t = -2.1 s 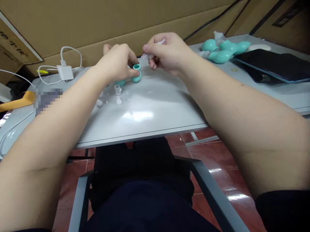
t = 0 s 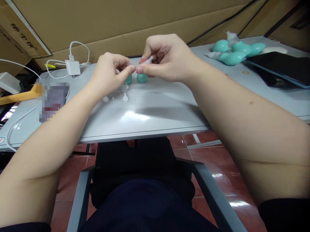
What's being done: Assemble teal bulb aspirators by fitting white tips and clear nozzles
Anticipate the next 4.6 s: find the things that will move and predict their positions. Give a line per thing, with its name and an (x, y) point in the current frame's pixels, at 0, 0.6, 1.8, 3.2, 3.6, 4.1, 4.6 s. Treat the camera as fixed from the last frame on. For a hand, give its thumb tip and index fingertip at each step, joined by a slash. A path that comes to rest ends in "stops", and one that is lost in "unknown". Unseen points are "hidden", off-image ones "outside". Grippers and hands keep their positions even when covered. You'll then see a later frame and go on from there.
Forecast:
white cone tip: (148, 61) (143, 96) (149, 96) stops
left hand: (143, 67)/(134, 72) (138, 68)/(131, 68) (147, 66)/(135, 69) (142, 62)/(133, 67) (142, 67)/(133, 69) (136, 67)/(131, 70) (140, 67)/(134, 70)
right hand: (132, 75)/(146, 66) (142, 105)/(143, 98) (131, 65)/(138, 62) (131, 62)/(139, 62) (131, 63)/(139, 65) stops

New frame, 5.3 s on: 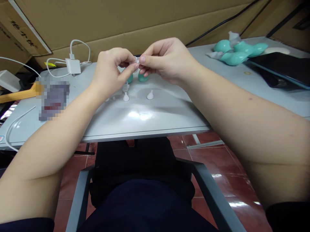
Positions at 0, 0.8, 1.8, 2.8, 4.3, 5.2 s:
white cone tip: (150, 95) (150, 95) (150, 95) (145, 75) (137, 57) (138, 63)
clear nozzle: (137, 61) (140, 64) (146, 83) stops
left hand: (138, 67)/(134, 69) (142, 65)/(133, 68) (146, 84)/(143, 85) (141, 67)/(135, 73) (142, 65)/(141, 62) (143, 68)/(140, 67)
right hand: (133, 62)/(141, 63) (139, 67)/(145, 65) (152, 89)/(154, 86) (149, 61)/(154, 63) (132, 63)/(141, 57) (133, 68)/(145, 59)

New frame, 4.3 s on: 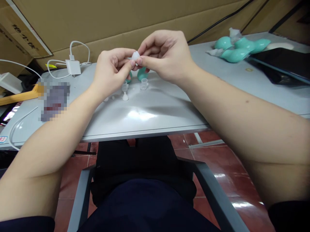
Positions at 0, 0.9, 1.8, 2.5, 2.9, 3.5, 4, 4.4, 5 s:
white cone tip: (136, 57) (137, 62) (135, 57) (136, 57) (139, 63) (141, 63) (137, 82) (144, 97) (144, 95)
left hand: (141, 64)/(140, 61) (142, 67)/(140, 66) (141, 58)/(145, 65) (137, 60)/(143, 64) unknown
right hand: (131, 62)/(140, 56) (132, 68)/(144, 58) (127, 60)/(139, 54) (131, 60)/(145, 54) (134, 65)/(145, 58) (141, 63)/(145, 58) (156, 88)/(152, 87) (152, 99)/(153, 96) (150, 99)/(151, 94)

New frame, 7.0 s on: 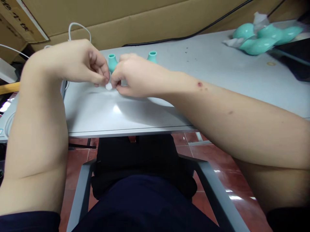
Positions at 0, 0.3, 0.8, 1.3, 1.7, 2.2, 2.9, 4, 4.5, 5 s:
white cone tip: (108, 86) (111, 44) (121, 42) (121, 41) (121, 43) (120, 49) (118, 50) (109, 90) stops
left hand: (110, 83)/(106, 81) (117, 42)/(107, 43) (127, 46)/(110, 44) (125, 48)/(111, 44) (126, 50)/(123, 43) (121, 58)/(121, 48) (121, 51)/(121, 53) (110, 90)/(104, 88) (117, 69)/(107, 69) (114, 82)/(108, 78)
right hand: (122, 83)/(118, 90) (127, 50)/(122, 46) (122, 45)/(126, 37) (125, 41)/(126, 38) (120, 42)/(126, 36) (119, 47)/(122, 44) (114, 46)/(120, 46) (117, 82)/(117, 85) (114, 86)/(117, 88) (111, 91)/(122, 90)

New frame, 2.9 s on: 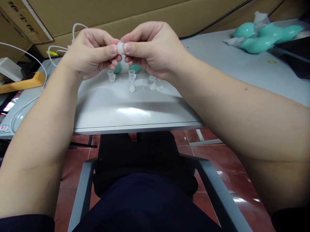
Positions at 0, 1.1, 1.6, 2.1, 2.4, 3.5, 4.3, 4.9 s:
white cone tip: (121, 48) (111, 88) stops
clear nozzle: (111, 76) (111, 76) (111, 76) (111, 75) (111, 76) (118, 65) (119, 62) (118, 62)
left hand: (124, 50)/(123, 51) (112, 88)/(106, 86) (120, 66)/(110, 67) (116, 81)/(111, 76) (114, 82)/(113, 79) (123, 71)/(119, 68) unknown
right hand: (117, 45)/(123, 45) (119, 80)/(119, 84) (117, 84)/(119, 86) (113, 89)/(124, 88) (120, 82)/(122, 87) (120, 63)/(117, 65) (129, 60)/(122, 62) (122, 63)/(123, 62)

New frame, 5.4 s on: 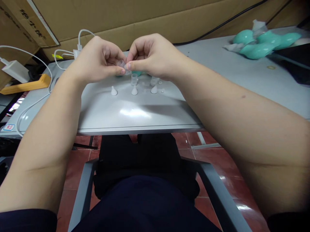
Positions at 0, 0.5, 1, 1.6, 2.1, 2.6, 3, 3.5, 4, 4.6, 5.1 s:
clear nozzle: (123, 66) (124, 56) (125, 56) (126, 54) (128, 48) (132, 47) (132, 42) (132, 46) (130, 54) (131, 55) (131, 58)
teal bulb: (119, 75) (119, 75) (119, 75) (119, 75) (119, 75) (120, 65) (121, 58) (119, 56) (119, 60) (120, 58) (121, 62)
left hand: (132, 75)/(127, 68) (137, 64)/(128, 54) (135, 64)/(129, 58) (135, 59)/(127, 57) (134, 52)/(124, 50) (130, 67)/(124, 65) (136, 63)/(127, 61) (130, 59)/(124, 61) (132, 66)/(121, 67) (135, 64)/(124, 64) (136, 68)/(125, 68)
right hand: (127, 71)/(129, 63) (122, 68)/(132, 56) (124, 66)/(133, 59) (123, 64)/(124, 57) (129, 59)/(120, 49) (135, 55)/(129, 46) (131, 41)/(136, 35) (132, 49)/(133, 47) (130, 57)/(131, 57) (127, 55)/(131, 55) (126, 61)/(127, 63)

